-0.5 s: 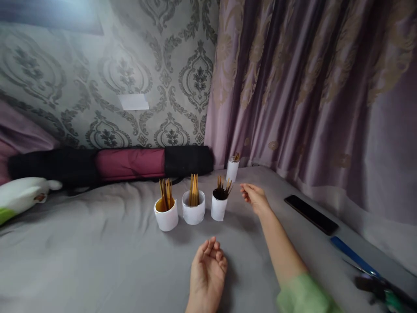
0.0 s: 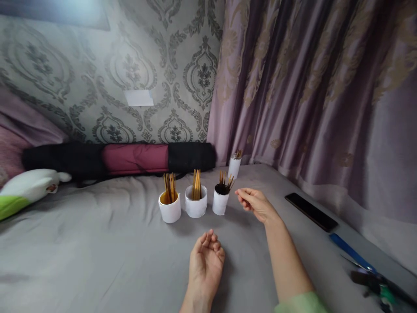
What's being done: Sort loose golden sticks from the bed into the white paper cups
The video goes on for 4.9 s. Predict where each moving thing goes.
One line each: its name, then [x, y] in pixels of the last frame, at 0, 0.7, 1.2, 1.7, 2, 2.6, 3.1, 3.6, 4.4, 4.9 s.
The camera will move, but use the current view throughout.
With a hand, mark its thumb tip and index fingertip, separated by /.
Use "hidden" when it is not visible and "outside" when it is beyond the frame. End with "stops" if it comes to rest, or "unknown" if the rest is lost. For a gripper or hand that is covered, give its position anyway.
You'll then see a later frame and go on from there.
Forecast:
narrow white paper cup with black interior, holding golden sticks: [220, 200] [220, 200] [219, 201] [222, 200] [231, 191] [239, 181] [239, 176] stops
left hand: [209, 235]/[210, 233] [206, 236]/[205, 234] [205, 236]/[205, 232] [205, 235]/[206, 231] [205, 235]/[206, 231] [202, 233]/[203, 229] stops
right hand: [238, 191]/[236, 194] [227, 193]/[223, 190] [224, 195]/[222, 197] [228, 189]/[228, 193] [236, 182]/[236, 185] [241, 173]/[241, 175] [241, 169]/[241, 171] stops

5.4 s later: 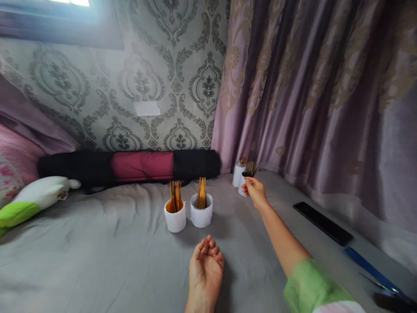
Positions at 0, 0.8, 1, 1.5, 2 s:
right hand: [246, 179]/[244, 178] [220, 195]/[217, 196] [215, 197]/[211, 198] [209, 199]/[205, 202] [208, 201]/[209, 208]

